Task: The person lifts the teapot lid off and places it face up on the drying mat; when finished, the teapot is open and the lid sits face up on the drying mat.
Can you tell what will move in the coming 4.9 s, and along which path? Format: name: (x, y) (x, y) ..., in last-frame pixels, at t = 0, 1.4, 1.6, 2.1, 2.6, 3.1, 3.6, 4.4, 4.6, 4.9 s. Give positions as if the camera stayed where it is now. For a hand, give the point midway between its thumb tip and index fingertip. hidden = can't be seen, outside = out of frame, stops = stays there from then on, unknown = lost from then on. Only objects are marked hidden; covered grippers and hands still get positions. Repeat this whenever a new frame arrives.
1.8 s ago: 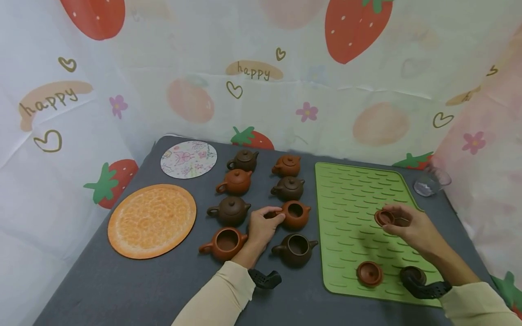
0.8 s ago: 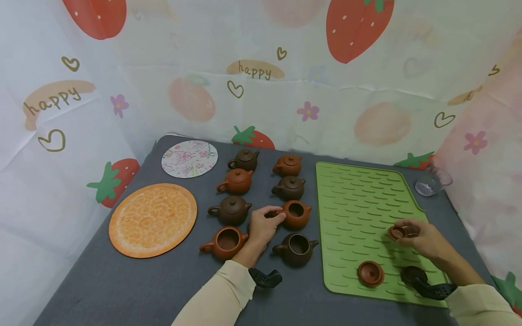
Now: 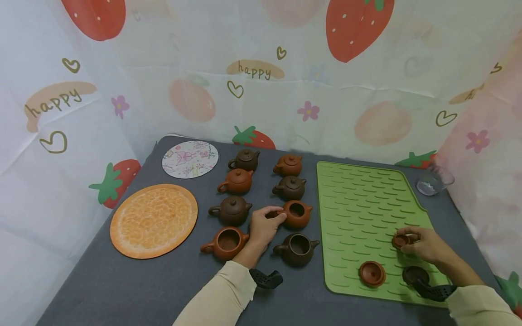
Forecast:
left hand: (281, 207) (261, 178) (247, 176) (218, 186) (216, 197) (220, 202) stops
right hand: (385, 235) (381, 206) (374, 201) (358, 194) (338, 191) (307, 185) (275, 184) (244, 189) (240, 191) (237, 193)

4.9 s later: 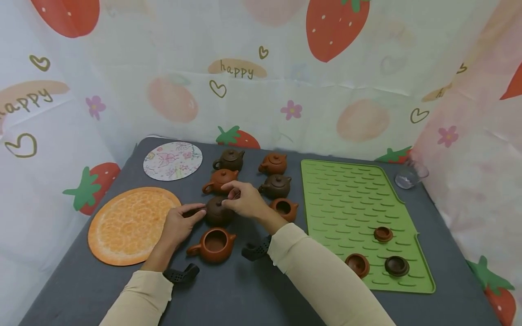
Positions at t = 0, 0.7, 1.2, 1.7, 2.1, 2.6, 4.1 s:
dark brown teapot lid: (218, 205) (217, 206) (217, 207) (218, 204) (218, 201) (222, 199) (244, 192)
right hand: (222, 193) (218, 199) (217, 201) (219, 197) (222, 196) (226, 189) (241, 190)

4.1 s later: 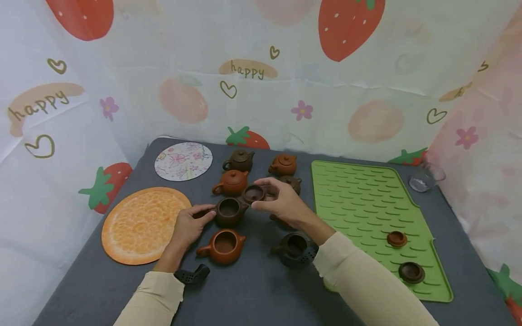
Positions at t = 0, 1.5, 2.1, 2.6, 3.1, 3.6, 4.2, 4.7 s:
dark brown teapot lid: (254, 194) (318, 203) (339, 207) (348, 216) (358, 227) (364, 234) stops
right hand: (251, 191) (311, 200) (330, 204) (338, 212) (346, 222) (353, 228) stops

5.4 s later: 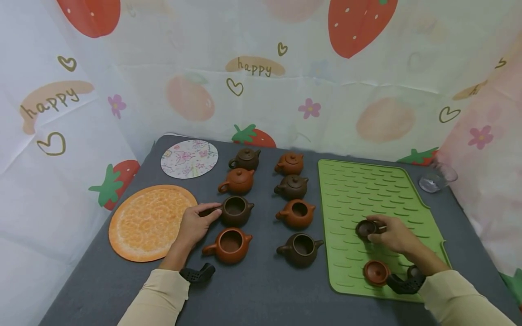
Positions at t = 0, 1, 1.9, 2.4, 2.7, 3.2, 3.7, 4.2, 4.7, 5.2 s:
dark brown teapot lid: (367, 230) (367, 230) (367, 239) (368, 241) (367, 242) (367, 242) (367, 242) (367, 242) hidden hidden
left hand: (222, 204) (222, 204) (221, 204) (221, 203) (219, 194) (235, 168) (265, 157) (274, 165) (277, 177) (279, 184)
right hand: (356, 223) (355, 225) (353, 232) (354, 230) (359, 221) (361, 190) (341, 168) (321, 164) (301, 173) (293, 176)

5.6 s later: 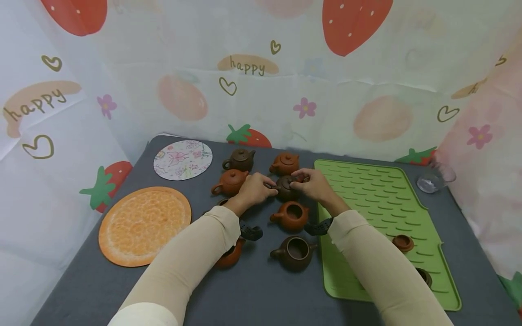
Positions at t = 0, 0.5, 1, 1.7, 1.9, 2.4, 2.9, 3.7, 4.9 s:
small dark brown teapot lid: (287, 183) (287, 182) (289, 180) (292, 180) (293, 180) (295, 178) (301, 177) (319, 174) (371, 188)
right hand: (286, 179) (284, 179) (286, 177) (290, 176) (290, 174) (290, 170) (294, 172) (309, 173) (358, 186)

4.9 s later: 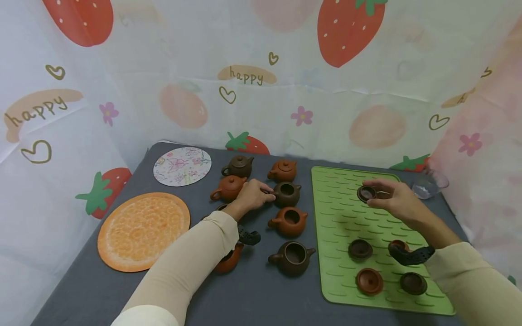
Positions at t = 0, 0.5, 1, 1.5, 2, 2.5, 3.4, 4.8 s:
small dark brown teapot lid: (366, 193) (380, 201) (386, 209) (387, 216) (387, 218) stops
left hand: (271, 192) (271, 192) (271, 192) (271, 192) (271, 192) (271, 193) (271, 186) (229, 169)
right hand: (353, 191) (366, 197) (370, 204) (371, 213) (373, 216) (374, 217) (377, 207) (356, 187)

